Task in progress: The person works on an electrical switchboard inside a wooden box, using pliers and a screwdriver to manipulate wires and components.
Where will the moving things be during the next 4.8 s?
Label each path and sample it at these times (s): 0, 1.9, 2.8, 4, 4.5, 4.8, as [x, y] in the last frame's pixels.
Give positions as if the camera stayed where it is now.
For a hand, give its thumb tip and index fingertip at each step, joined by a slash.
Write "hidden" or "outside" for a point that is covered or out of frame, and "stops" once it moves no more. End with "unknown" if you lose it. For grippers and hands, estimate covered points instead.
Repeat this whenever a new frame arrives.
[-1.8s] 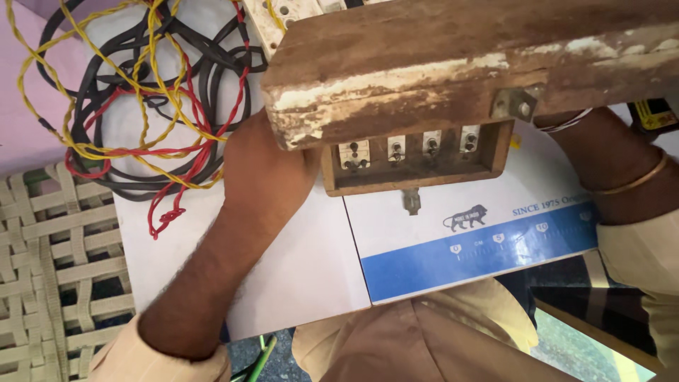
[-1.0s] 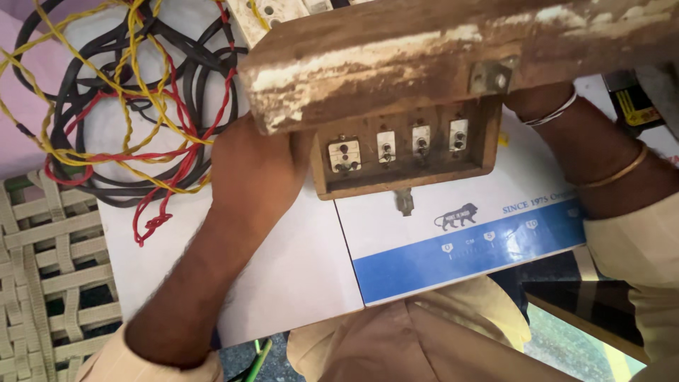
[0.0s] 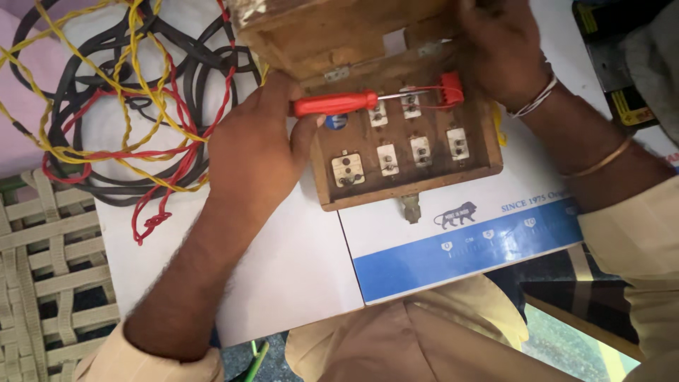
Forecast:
hinged wooden switchboard box: [387, 95] [374, 92] [374, 94] [377, 96] stops
short red wire: hidden hidden [394, 107] [367, 179] stops
left hand: [316, 114]/[292, 94] [236, 10]/[247, 2] [248, 17]/[253, 7] [251, 16]/[255, 23] stops

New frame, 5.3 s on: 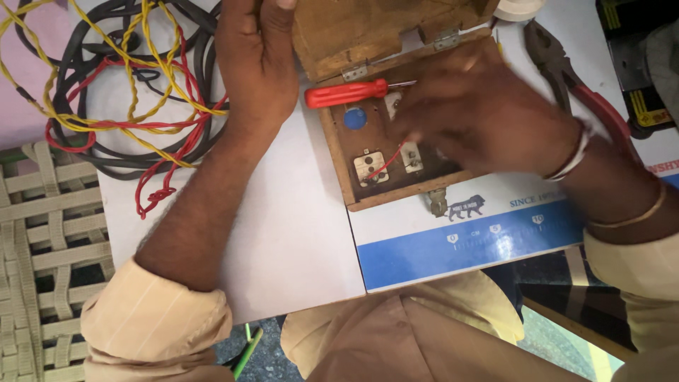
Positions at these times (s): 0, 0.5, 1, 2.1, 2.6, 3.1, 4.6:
short red wire: [393, 159] [407, 141] [405, 138] [400, 146] [369, 172] [376, 165] [406, 147]
right hand: [430, 144]/[398, 128] [485, 64]/[486, 46] [444, 121]/[429, 103] [450, 132]/[422, 121] [394, 177]/[375, 165] [401, 171]/[385, 157] [491, 34]/[490, 32]

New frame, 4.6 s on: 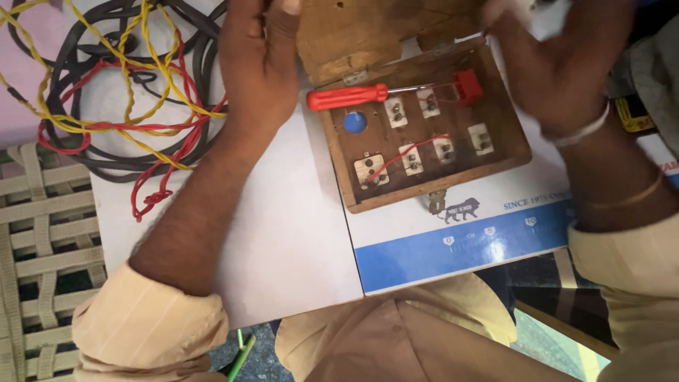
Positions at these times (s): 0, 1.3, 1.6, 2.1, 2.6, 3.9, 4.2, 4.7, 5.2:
hinged wooden switchboard box: [403, 87] [391, 87] [395, 90] [385, 78] [386, 76] [403, 81] stops
left hand: outside/[286, 3] [307, 12]/outside [307, 15]/outside outside outside [364, 132]/[375, 117] [355, 167]/[376, 150] [355, 177]/[369, 161] [328, 85]/[328, 45]
right hand: [486, 48]/[484, 46] [466, 20]/outside [463, 27]/outside [459, 23]/outside [458, 21]/outside [460, 61]/[468, 51] [452, 108]/[454, 92] [457, 90]/[462, 81] [457, 207]/[456, 173]

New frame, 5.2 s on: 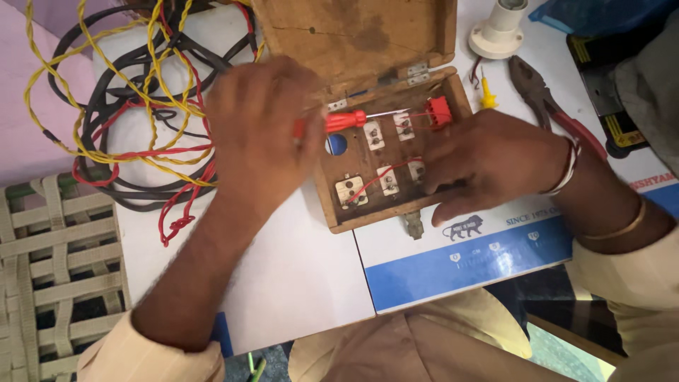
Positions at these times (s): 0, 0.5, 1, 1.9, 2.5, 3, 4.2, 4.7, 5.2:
left hand: [314, 115]/[311, 81] [290, 52]/outside [272, 36]/outside [273, 35]/outside [272, 36]/outside [273, 41]/outside stops
right hand: [442, 223]/[439, 191] [433, 215]/[427, 195] [431, 213]/[431, 196] [421, 217]/[381, 221] [427, 231]/[396, 221] [422, 213]/[409, 204] [429, 211]/[378, 195] [421, 219]/[399, 214] [432, 225]/[395, 224]

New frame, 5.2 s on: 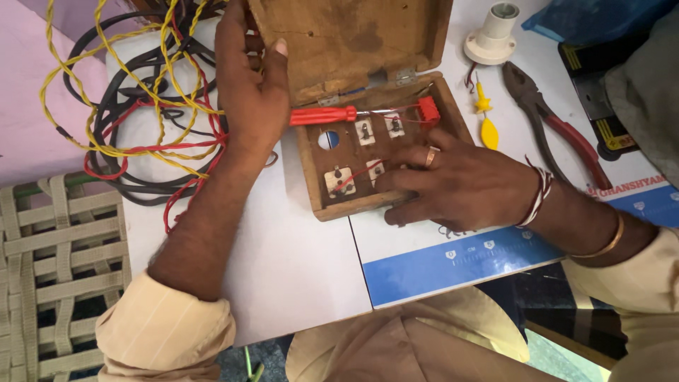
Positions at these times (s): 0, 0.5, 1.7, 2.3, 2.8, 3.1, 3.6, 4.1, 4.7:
hinged wooden switchboard box: [371, 102] [365, 103] [360, 95] [360, 89] [358, 84] stops
left hand: [279, 46]/[242, 3] [270, 43]/[226, 1] [256, 38]/[205, 5] [258, 31]/outside [270, 27]/outside [284, 42]/[226, 0] [278, 42]/outside stops
right hand: [430, 221]/[394, 219] [433, 199]/[395, 203] [435, 86]/[422, 78] [421, 61]/[411, 62] [406, 52]/[406, 47] [408, 51]/[420, 45] [419, 42]/[429, 9] [429, 44]/[441, 7] [428, 52]/[430, 25]

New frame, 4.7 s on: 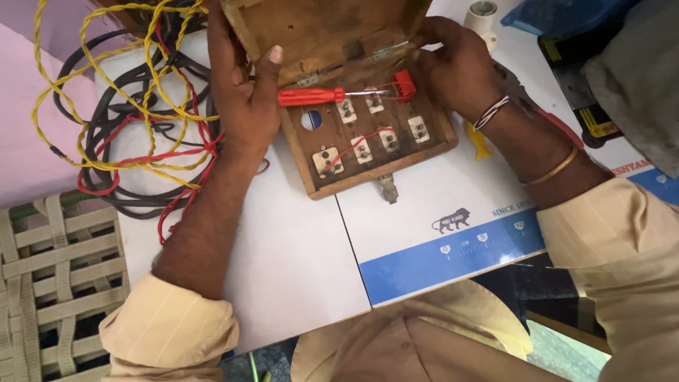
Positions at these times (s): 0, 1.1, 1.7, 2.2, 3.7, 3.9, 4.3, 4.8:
hinged wooden switchboard box: [352, 85] [351, 87] [347, 88] [348, 89] [344, 95] stops
red-handled screwdriver: [329, 95] [329, 95] [307, 104] [354, 61] [336, 152] [326, 168] [322, 171] [336, 159]
left hand: [275, 53]/[223, 9] [269, 53]/[228, 12] [270, 57]/[226, 15] [267, 55]/[227, 13] [270, 56]/[246, 28] [269, 57]/[244, 27] [269, 57]/[248, 32] [269, 56]/[250, 34]
right hand: [417, 54]/[417, 29] [420, 52]/[426, 19] [325, 106]/[314, 89] [387, 72]/[379, 46] [365, 162]/[344, 144] [349, 182]/[343, 161] [342, 189]/[327, 167] [356, 174]/[343, 160]

